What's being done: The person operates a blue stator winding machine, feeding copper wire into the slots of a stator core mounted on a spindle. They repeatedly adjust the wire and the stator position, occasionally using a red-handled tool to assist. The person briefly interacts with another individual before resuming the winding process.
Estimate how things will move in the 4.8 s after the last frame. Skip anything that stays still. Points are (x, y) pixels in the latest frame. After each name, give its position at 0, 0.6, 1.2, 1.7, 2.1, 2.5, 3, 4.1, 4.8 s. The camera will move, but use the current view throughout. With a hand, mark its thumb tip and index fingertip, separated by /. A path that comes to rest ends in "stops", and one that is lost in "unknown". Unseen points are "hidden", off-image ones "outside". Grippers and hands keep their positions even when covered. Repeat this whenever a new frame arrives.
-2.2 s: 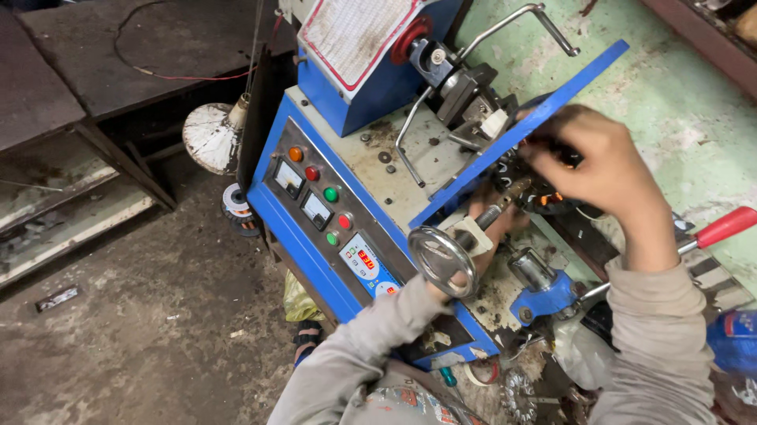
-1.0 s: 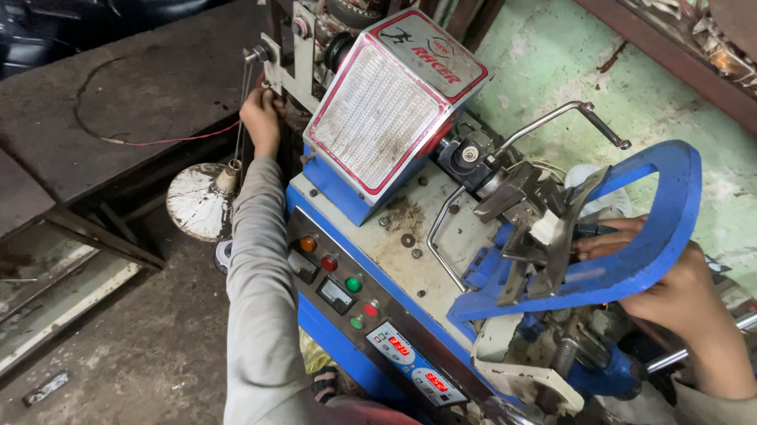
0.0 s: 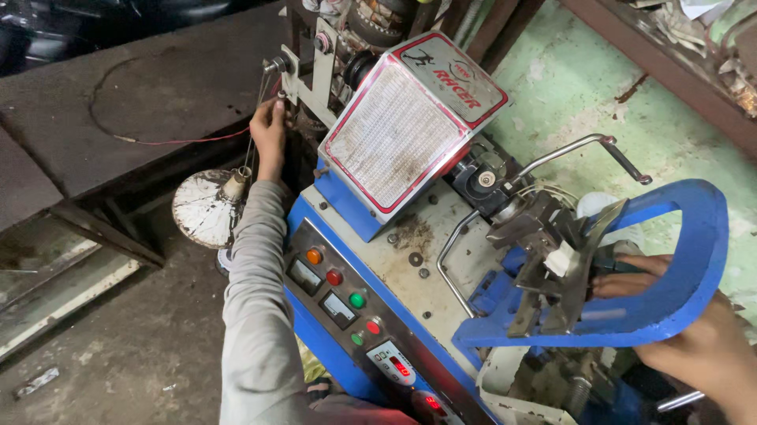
black stator core with copper windings: (606, 281) (611, 296) (608, 296) (602, 303) (600, 299) (600, 309) (606, 311) (614, 318) (624, 328)
left hand: (282, 103)/(283, 98) (281, 111)/(279, 115) (285, 140)/(276, 132) (291, 250)/(280, 232) (388, 394)/(388, 373) outside outside outside outside
right hand: (635, 336)/(607, 301) (618, 336)/(598, 300) (612, 322)/(599, 300) (601, 313)/(598, 296) (593, 306)/(597, 292) (586, 305)/(597, 297) (593, 312)/(597, 300) (597, 306)/(596, 278) (607, 314)/(609, 298)

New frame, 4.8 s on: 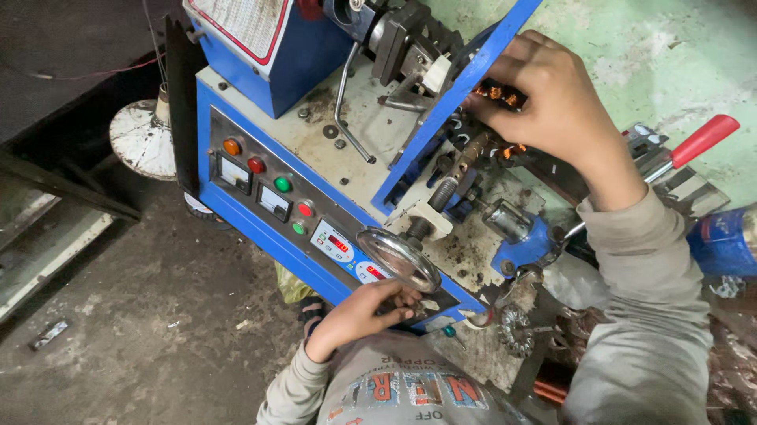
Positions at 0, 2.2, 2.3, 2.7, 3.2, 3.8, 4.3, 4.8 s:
left hand: (407, 315)/(418, 296) (347, 274)/(341, 255) (380, 282)/(378, 266) (482, 214)/(477, 185) (467, 148)/(457, 121) (466, 150)/(450, 122) (467, 151)/(440, 119) (455, 146)/(443, 122)

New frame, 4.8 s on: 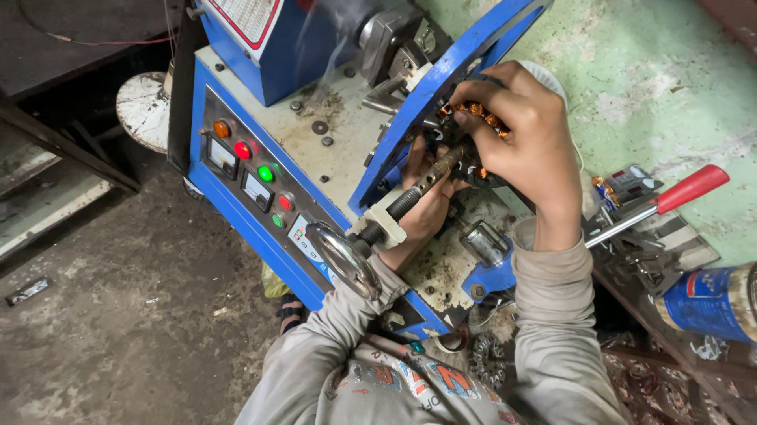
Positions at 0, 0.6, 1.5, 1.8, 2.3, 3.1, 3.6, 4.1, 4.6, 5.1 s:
left hand: (437, 156)/(430, 130) (431, 145)/(445, 127) (439, 137)/(448, 139) (435, 139)/(447, 138) (440, 140)/(448, 137) (438, 139)/(445, 131) (441, 140)/(450, 143) (437, 139)/(445, 142) (436, 140)/(441, 129) (434, 138)/(438, 125)

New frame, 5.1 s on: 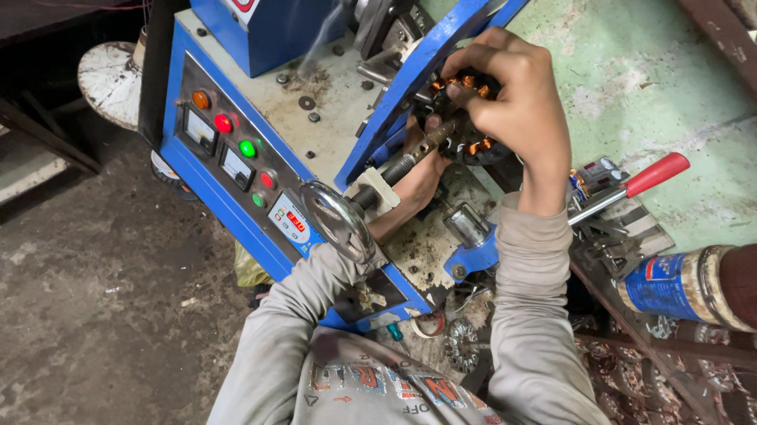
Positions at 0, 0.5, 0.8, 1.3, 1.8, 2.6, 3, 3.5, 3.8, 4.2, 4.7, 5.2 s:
black stator core with copper windings: (466, 114) (468, 116) (463, 111) (463, 113) (461, 117) (465, 116) (465, 116) (484, 109) (480, 114) (471, 122) (470, 108) (469, 108)
left hand: (431, 115)/(434, 104) (432, 114)/(434, 103) (430, 112)/(433, 103) (415, 114)/(420, 109) (414, 115)/(427, 99) (421, 117)/(429, 102) (424, 120)/(430, 104) (440, 145)/(435, 120) (457, 155)/(437, 118) (431, 127)/(445, 112) (445, 138)/(439, 109) (425, 118)/(447, 107)
right hand: (462, 93)/(454, 73) (462, 94)/(455, 71) (455, 94)/(451, 72) (452, 93)/(448, 72) (451, 91)/(449, 72) (458, 92)/(458, 73) (459, 92)/(460, 74) (493, 104)/(546, 68) (498, 139)/(519, 131) (489, 134)/(512, 129) (481, 144)/(516, 133) (476, 150)/(506, 140)

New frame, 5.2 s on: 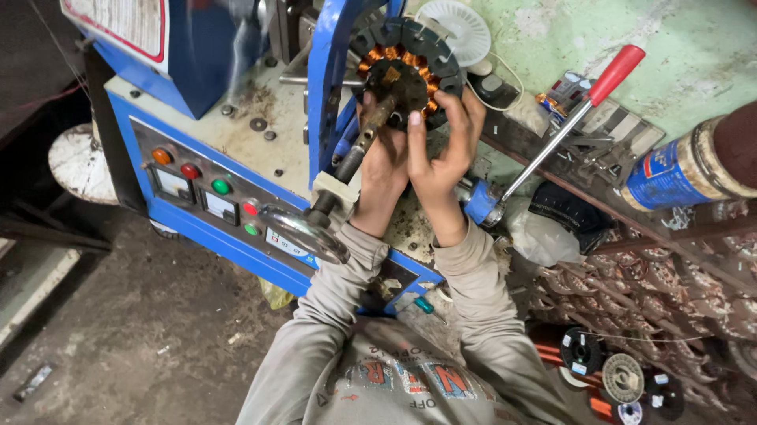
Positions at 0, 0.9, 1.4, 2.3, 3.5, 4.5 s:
black stator core with copper windings: (399, 77) (399, 77) (399, 71) (402, 77) (413, 82) (406, 77)
red-handled metal lever: (582, 113) (582, 113) (582, 113) (582, 113) (601, 195) (589, 109)
left hand: (366, 102)/(384, 83) (366, 106)/(381, 82) (370, 102)/(379, 79) (430, 131)/(359, 83) (444, 137)/(389, 78) (440, 126)/(406, 81)
right hand: (417, 116)/(440, 96) (411, 113)/(465, 83) (414, 111)/(466, 79) (706, 28)/(680, 28) (735, 130)/(674, 167) (638, 12)/(626, 34)

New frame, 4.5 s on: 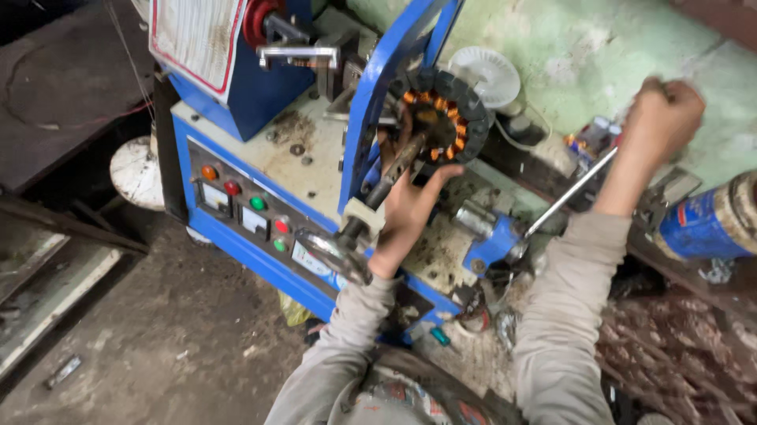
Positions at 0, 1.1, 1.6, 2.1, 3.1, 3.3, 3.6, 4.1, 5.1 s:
black stator core with copper windings: (433, 119) hidden hidden (437, 128) (420, 109) (419, 110) (422, 111) stops
left hand: (461, 165)/(432, 123) (281, 268)/(277, 263) (293, 251)/(291, 254) (287, 257)/(279, 257) (429, 195)/(433, 185) (427, 193)/(433, 185) (428, 193)/(433, 185) (432, 197)/(433, 186) (432, 198)/(433, 187)

